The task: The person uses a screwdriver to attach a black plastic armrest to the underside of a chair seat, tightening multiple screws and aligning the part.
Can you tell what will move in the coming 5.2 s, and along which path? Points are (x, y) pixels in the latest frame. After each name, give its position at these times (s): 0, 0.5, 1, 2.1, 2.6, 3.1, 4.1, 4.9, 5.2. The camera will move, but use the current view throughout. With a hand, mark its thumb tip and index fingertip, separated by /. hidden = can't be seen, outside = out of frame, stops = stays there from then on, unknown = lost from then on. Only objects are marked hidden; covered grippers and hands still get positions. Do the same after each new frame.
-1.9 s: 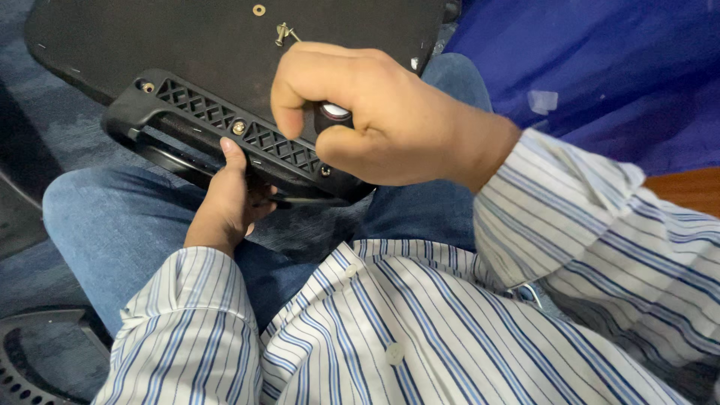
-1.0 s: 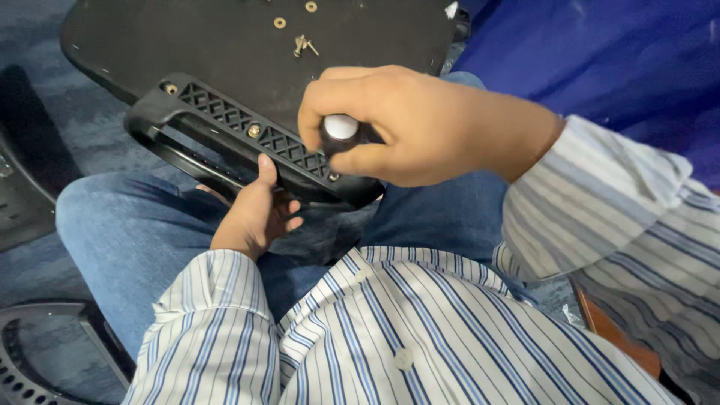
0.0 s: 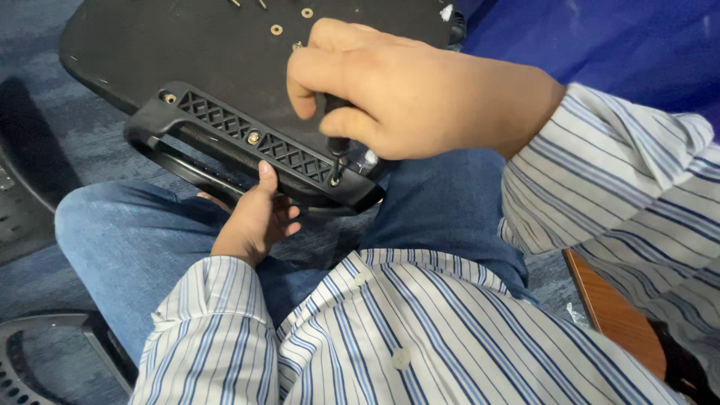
black and red screwdriver: (339, 137) (346, 111) hidden (430, 181) hidden hidden hidden hidden hidden
black plastic armrest: (244, 154) (246, 155) (246, 145) (243, 153) (249, 167) (253, 164) stops
left hand: (265, 163)/(294, 185) (268, 164)/(295, 187) (263, 154)/(297, 174) (233, 158)/(270, 151) (193, 136)/(240, 132) (202, 137)/(241, 131) (235, 130)/(233, 138) (207, 140)/(246, 135) (211, 142)/(248, 142)
right hand: (332, 127)/(320, 114) (336, 115)/(333, 106) (329, 210)/(345, 156) (331, 205)/(341, 167) (336, 213)/(345, 177) (339, 215)/(351, 179) (340, 217)/(351, 179) (338, 214)/(349, 177) (339, 215)/(348, 174)

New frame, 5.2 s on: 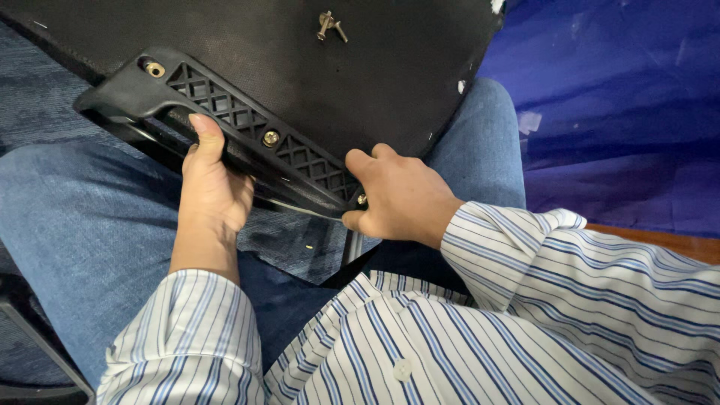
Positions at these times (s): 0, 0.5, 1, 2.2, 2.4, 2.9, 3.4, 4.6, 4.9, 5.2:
black and red screwdriver: hidden hidden hidden (385, 171) (429, 128) (302, 63) (299, 79) (246, 102) (255, 81) (255, 125)
brass screw: (271, 137) (271, 137) (271, 137) (271, 137) (271, 137) (271, 137) (259, 138) (254, 140) stops
left hand: (195, 117)/(235, 114) (205, 115)/(226, 113) (204, 113)/(223, 115) (220, 114)/(225, 117) (208, 113)/(231, 116) (203, 100)/(218, 110) (204, 101)/(221, 115) (204, 108)/(221, 123) stops
right hand: (348, 223)/(361, 173) (349, 222)/(363, 176) (347, 225)/(362, 174) (377, 193)/(369, 168) (403, 102)/(374, 84) (310, 13)/outside (298, 27)/(302, 17) (229, 90)/(203, 54) (248, 61)/(213, 4) (201, 70)/(205, 21)

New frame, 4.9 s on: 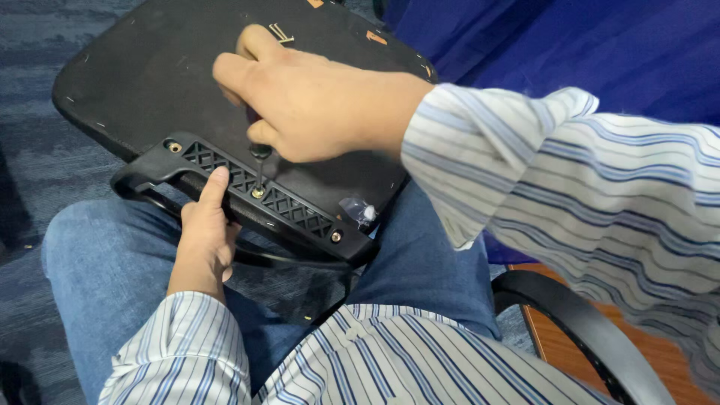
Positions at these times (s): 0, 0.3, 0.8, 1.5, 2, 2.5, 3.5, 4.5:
black and red screwdriver: (260, 146) (259, 178) (255, 182) (255, 169) (256, 178) (256, 161) (250, 178) (286, 148)
right hand: (256, 133)/(235, 99) (222, 141)/(227, 109) (217, 145)/(207, 108) (242, 136)/(260, 112) (239, 154)/(230, 113) (251, 157)/(239, 134) (238, 161)/(261, 115) (310, 165)/(279, 108)

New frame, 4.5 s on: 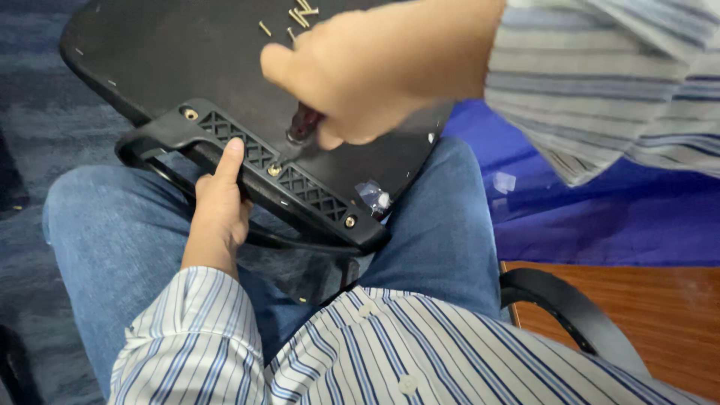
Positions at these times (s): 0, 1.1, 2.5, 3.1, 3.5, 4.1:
black and red screwdriver: (306, 118) (303, 114) (435, 174) (427, 178) (427, 174) (438, 169)
black plastic armrest: (259, 187) (256, 186) (259, 152) stops
brass screw: (350, 222) (350, 222) (367, 190) stops
brass screw: (274, 170) (272, 172) (286, 146) stops
left hand: (235, 143)/(245, 164) (225, 143)/(241, 168) (319, 180)/(300, 190) (320, 181)/(304, 195) (320, 179)/(300, 199) (320, 182)/(305, 198)
right hand: (330, 137)/(300, 76) (300, 133)/(317, 96) (424, 189)/(433, 166) (431, 201)/(424, 170) (436, 196)/(433, 169) (438, 187)/(444, 164)

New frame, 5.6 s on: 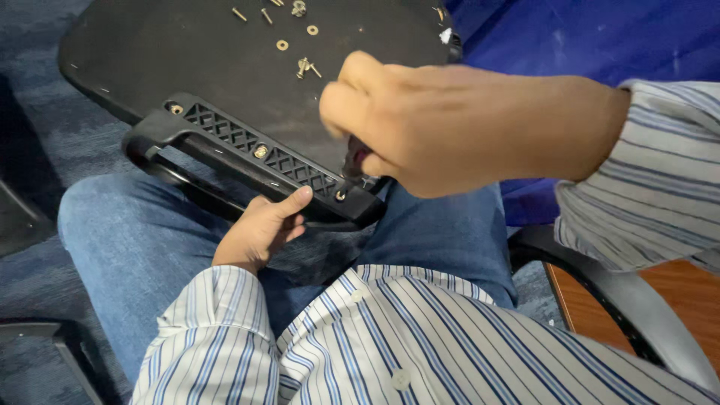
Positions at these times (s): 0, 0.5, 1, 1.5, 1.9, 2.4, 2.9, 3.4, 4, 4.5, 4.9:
black and red screwdriver: (356, 158) (341, 175) (350, 155) (344, 169) (343, 181) (341, 179) (336, 178) (342, 180) (351, 184) (338, 186) (351, 181)
black plastic armrest: (250, 169) (248, 172) (248, 175) (246, 177) (249, 178) stops
brass screw: (340, 196) (333, 194) (333, 194) (330, 194) (333, 198) (331, 199) (329, 198) (328, 196) (325, 202) (316, 205) (323, 206)
left hand: (306, 189)/(305, 205) (307, 192)/(305, 208) (308, 195)/(304, 210) (305, 196)/(299, 211) (307, 198)/(297, 220) (306, 199)/(304, 210) (306, 199)/(300, 212) (306, 198)/(302, 208) (306, 201)/(304, 211) (306, 200)/(302, 215) (306, 201)/(301, 218)
right hand: (361, 174)/(352, 140) (380, 167)/(342, 155) (353, 180)/(343, 136) (351, 190)/(332, 157) (355, 183)/(387, 161) (355, 171)/(386, 148) (358, 186)/(365, 165) (371, 192)/(371, 180) (386, 188)/(376, 162) (360, 203)/(355, 170) (384, 187)/(372, 157)

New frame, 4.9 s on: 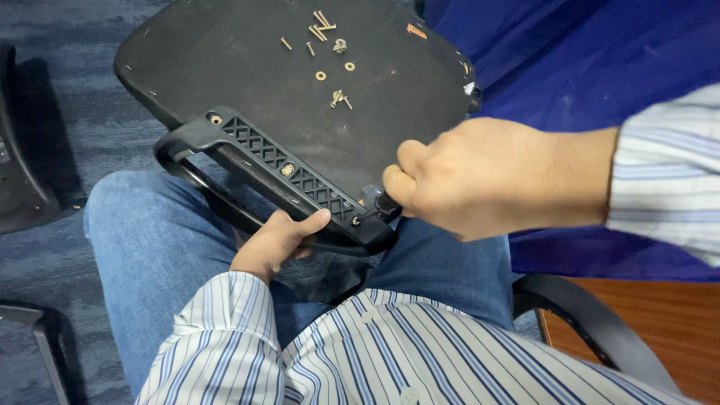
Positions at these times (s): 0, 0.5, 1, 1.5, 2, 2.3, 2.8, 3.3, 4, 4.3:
black and red screwdriver: (388, 201) (393, 198) (387, 204) (382, 217) (401, 205) (386, 220) (397, 210) (338, 126) (297, 153) (310, 158)
black plastic armrest: (276, 187) (276, 185) (274, 187) (274, 185) (273, 185) (272, 180) (274, 187) (276, 184) (267, 194) (276, 202)
left hand: (328, 212)/(318, 228) (327, 210)/(320, 224) (328, 214)/(321, 220) (326, 214)/(323, 217) (330, 214)/(320, 222) (326, 212)/(321, 212) (330, 218)/(319, 210) (271, 187)/(247, 193) (175, 112)/(167, 112) (203, 137)/(185, 117)
right hand: (419, 211)/(411, 182) (437, 196)/(423, 182) (406, 219)/(426, 196) (424, 223)/(428, 205) (411, 223)/(439, 203) (412, 237)/(443, 215) (389, 191)/(426, 203) (353, 112)/(356, 136) (306, 190)/(309, 179) (313, 191)/(315, 182)

